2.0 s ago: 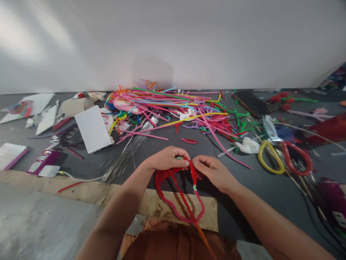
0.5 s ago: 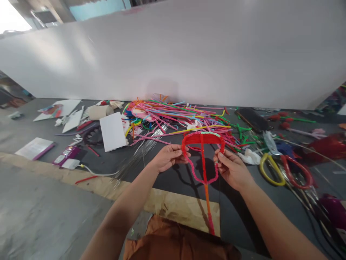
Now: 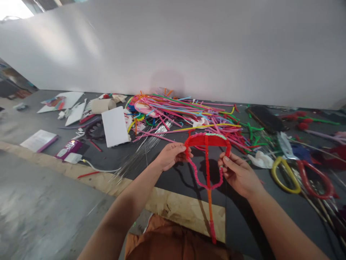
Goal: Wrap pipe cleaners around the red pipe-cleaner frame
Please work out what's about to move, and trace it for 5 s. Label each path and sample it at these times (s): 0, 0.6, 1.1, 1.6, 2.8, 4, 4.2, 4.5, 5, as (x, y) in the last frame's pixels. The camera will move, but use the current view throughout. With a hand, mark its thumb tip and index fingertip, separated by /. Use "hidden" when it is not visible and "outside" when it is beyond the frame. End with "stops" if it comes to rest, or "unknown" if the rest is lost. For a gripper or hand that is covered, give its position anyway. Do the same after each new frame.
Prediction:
red pipe-cleaner frame: (208, 165) (207, 166) (208, 165) (208, 164) (208, 164) (208, 164) (208, 162) (205, 161) (216, 166)
left hand: (187, 147)/(189, 151) (188, 149)/(188, 154) (188, 153)/(191, 153) (188, 153)/(192, 154) (189, 155)/(190, 155) (191, 159)/(190, 155) (189, 155)/(189, 152) (188, 148)/(188, 141) (221, 179)/(217, 162)
right hand: (222, 158)/(221, 157) (220, 159)/(219, 157) (221, 157)/(220, 157) (221, 158)/(220, 156) (220, 158)/(220, 157) (220, 158)/(220, 156) (222, 158)/(221, 155) (225, 165)/(223, 157) (229, 164)/(223, 156)

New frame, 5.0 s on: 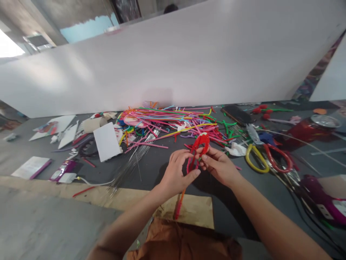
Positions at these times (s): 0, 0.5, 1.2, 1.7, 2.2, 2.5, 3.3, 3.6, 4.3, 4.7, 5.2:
red pipe-cleaner frame: (194, 160) (197, 165) (186, 160) (189, 166) (190, 165) (190, 166) (189, 174) (188, 176) (186, 180) stops
left hand: (199, 171)/(195, 157) (202, 153)/(200, 150) (171, 146)/(172, 146) (175, 149)/(176, 150) (171, 146)/(175, 152) (172, 147)/(173, 152) (179, 152)/(184, 151) (179, 152)/(182, 152) (181, 159)/(184, 156) (182, 163)/(182, 155) (182, 164)/(184, 155)
right hand: (202, 156)/(198, 151) (199, 160)/(197, 159) (206, 148)/(205, 147) stops

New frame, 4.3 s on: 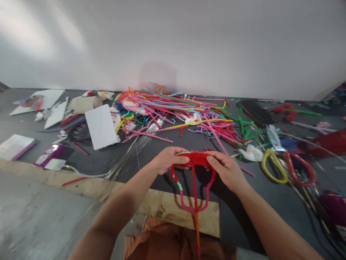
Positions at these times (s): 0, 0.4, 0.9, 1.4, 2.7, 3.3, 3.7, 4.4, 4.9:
red pipe-cleaner frame: (194, 184) (195, 184) (193, 186) (193, 185) (194, 187) (195, 185) (196, 186) (199, 183) (203, 185)
right hand: (207, 157)/(202, 154) (207, 156)/(202, 153) (205, 158)/(200, 155) (205, 158)/(200, 154) (200, 161)/(196, 157) (202, 160)/(198, 156) (202, 160)/(198, 156) (207, 157)/(202, 152) (212, 154)/(207, 151)

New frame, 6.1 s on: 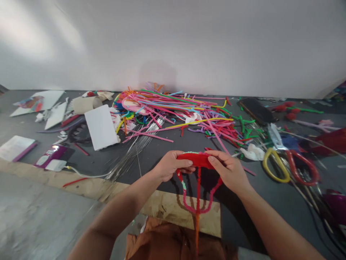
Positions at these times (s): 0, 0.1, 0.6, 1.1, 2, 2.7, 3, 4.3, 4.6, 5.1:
left hand: (195, 163)/(194, 160) (194, 162)/(194, 159) (196, 165)/(193, 155) (197, 170)/(197, 154) (196, 168)/(199, 156) (189, 165)/(191, 153) (192, 162)/(193, 155) (210, 193)/(211, 165) (193, 180)/(195, 159) (163, 192)/(170, 186)
right hand: (209, 156)/(204, 154) (210, 157)/(204, 154) (207, 160)/(203, 151) (200, 164)/(200, 151) (201, 163)/(200, 152) (230, 149)/(223, 143) (215, 162)/(212, 153) (247, 184)/(235, 178) (235, 161)/(224, 157) (171, 115)/(172, 111)

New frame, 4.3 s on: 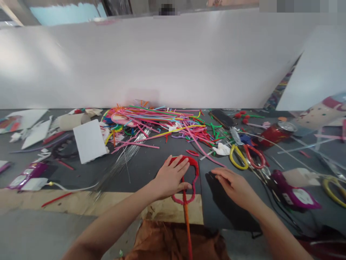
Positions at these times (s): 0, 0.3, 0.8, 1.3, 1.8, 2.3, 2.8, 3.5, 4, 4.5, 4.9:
pink pipe cleaner: (139, 144) (139, 144) (139, 144) (139, 144) (141, 142) (192, 138) (194, 143) (200, 139) (199, 147) (202, 145) (212, 148)
left hand: (192, 187)/(192, 164) (177, 177)/(178, 159) (152, 194)/(158, 188) (150, 189)/(157, 186) (151, 189)/(157, 186) (154, 169)/(159, 163) (157, 148)/(161, 145) (147, 150)/(152, 147) (137, 149)/(143, 148) unknown
right hand: (219, 175)/(211, 172) (208, 157)/(201, 155) (157, 126)/(157, 123) (146, 130)/(148, 128) (158, 137)/(157, 138) (202, 141)/(200, 139) (202, 154)/(200, 155) (214, 161)/(211, 159) (213, 164)/(212, 160) (215, 158)/(215, 160) (219, 153)/(214, 151)

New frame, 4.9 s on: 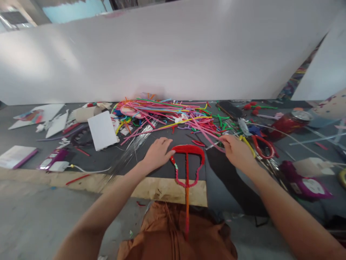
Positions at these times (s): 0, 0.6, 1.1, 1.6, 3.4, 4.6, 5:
red pipe-cleaner frame: (187, 168) (188, 169) (189, 167) (190, 168) (190, 170) (189, 160) (192, 161)
pink pipe cleaner: (217, 136) (238, 162) (220, 160) (215, 156) (174, 143) (192, 148) (192, 148)
left hand: (173, 150)/(172, 141) (178, 153)/(179, 147) (180, 152)/(181, 143) (184, 151)/(182, 144) (178, 143)/(182, 144) (179, 148)/(182, 144) (180, 147)/(181, 148)
right hand: (224, 142)/(219, 140) (224, 160)/(218, 159) (208, 156)/(206, 158) (199, 154)/(197, 150) (159, 137)/(157, 137) (201, 147)/(201, 149) (205, 146)/(205, 147)

